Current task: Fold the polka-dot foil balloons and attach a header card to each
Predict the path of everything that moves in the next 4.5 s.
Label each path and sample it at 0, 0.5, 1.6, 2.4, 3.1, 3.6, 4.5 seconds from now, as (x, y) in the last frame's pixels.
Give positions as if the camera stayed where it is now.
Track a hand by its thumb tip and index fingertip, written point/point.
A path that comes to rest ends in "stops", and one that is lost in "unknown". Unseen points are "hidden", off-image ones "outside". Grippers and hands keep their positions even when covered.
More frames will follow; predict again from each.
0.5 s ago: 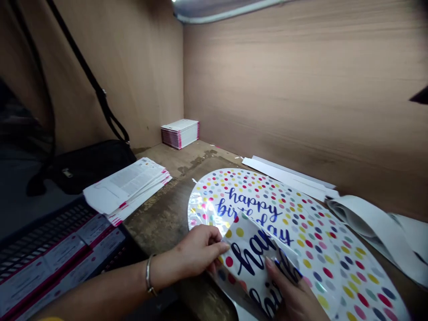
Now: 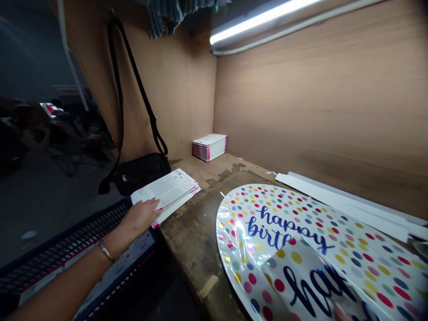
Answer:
folded polka-dot foil balloon: hidden hidden outside outside (315, 286) outside hidden
white printed header card sleeve: (163, 190) (250, 232) (315, 301) (321, 298) (310, 281) (312, 280) (323, 311)
left hand: (159, 210)/(160, 201) (243, 258)/(249, 249) (277, 315)/(311, 268) outside/(306, 259) outside/(315, 262) (291, 320)/(312, 256) outside/(331, 298)

